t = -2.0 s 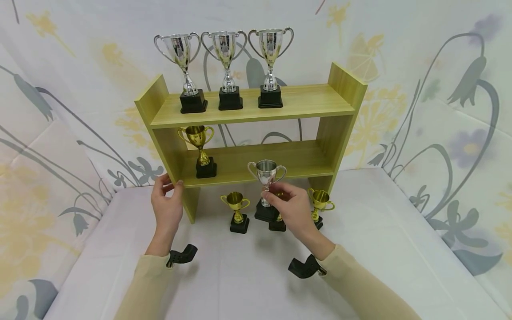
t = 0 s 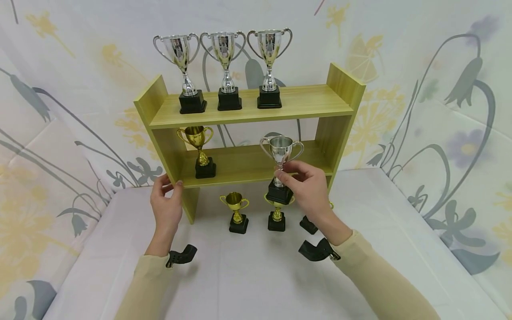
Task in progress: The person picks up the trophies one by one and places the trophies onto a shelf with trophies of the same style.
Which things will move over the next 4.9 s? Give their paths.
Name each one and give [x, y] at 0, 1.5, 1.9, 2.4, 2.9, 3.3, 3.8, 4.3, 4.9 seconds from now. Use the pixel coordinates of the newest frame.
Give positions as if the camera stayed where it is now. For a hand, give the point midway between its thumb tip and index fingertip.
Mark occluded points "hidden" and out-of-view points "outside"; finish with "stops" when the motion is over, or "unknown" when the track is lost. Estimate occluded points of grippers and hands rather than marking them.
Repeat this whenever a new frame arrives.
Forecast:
silver trophy with black base: [280, 169] [302, 147] [308, 140] [316, 131] [320, 123] [324, 114] [329, 105] [331, 95] [334, 82]
right hand: [280, 171] [300, 147] [308, 139] [314, 131] [318, 125] [323, 116] [327, 107] [330, 95] [334, 82]

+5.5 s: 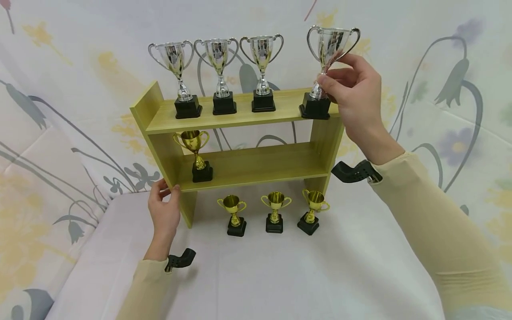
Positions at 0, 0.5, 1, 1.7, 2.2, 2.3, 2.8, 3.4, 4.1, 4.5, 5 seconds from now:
silver trophy with black base: [323, 73] [319, 71] [315, 69] [311, 70] [307, 71] stops
right hand: [323, 71] [319, 67] [317, 64] [314, 65] [310, 67] [309, 67] [308, 68] [307, 68] [309, 70] [312, 75] [318, 86]

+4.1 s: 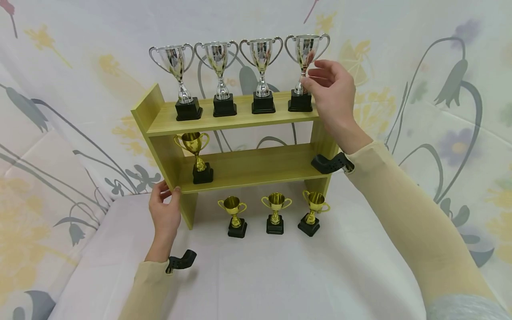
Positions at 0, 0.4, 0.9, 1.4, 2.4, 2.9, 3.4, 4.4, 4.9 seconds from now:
right hand: [309, 72] [311, 77] [317, 88] [323, 101] [326, 154] [327, 170] [326, 184] [320, 201] [316, 207]

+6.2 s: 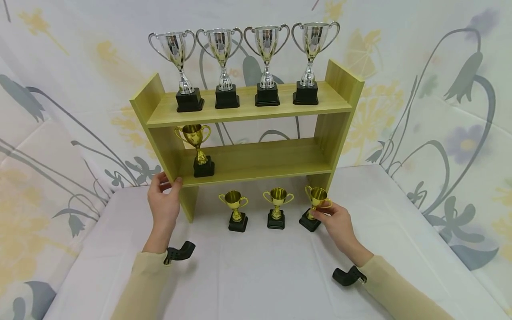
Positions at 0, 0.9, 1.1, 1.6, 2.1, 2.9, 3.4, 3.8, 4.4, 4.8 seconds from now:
gold trophy with black base: [314, 209] [315, 210] [314, 210] [320, 203] [320, 200] [318, 194] [316, 192] [313, 189] [306, 184] [301, 180]
right hand: [314, 210] [315, 209] [315, 209] [319, 202] [319, 199] [318, 194] [316, 192] [312, 189] [306, 186] [301, 183]

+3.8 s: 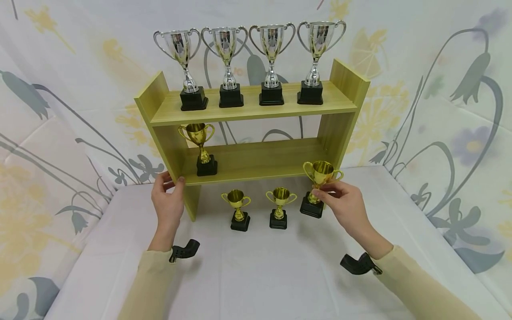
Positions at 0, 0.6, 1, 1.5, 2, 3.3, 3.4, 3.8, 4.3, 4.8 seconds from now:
gold trophy with black base: [317, 189] [310, 184] [305, 180] [294, 176] [285, 171] [262, 164] [261, 163] [258, 161] [256, 158] [254, 157]
right hand: [316, 190] [310, 186] [304, 183] [293, 178] [284, 173] [262, 167] [261, 166] [258, 164] [255, 161] [253, 159]

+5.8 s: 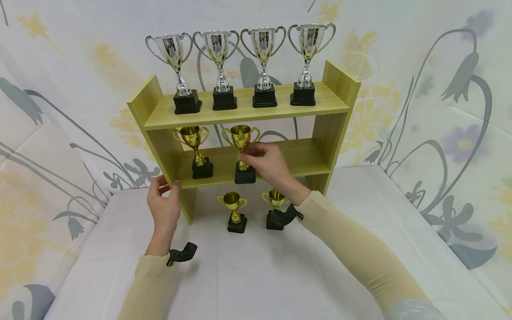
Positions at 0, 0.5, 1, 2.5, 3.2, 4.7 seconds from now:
gold trophy with black base: [243, 155] [241, 153] [239, 151] [231, 150] stops
right hand: [242, 156] [241, 155] [240, 151] [230, 145] [230, 144] [233, 152]

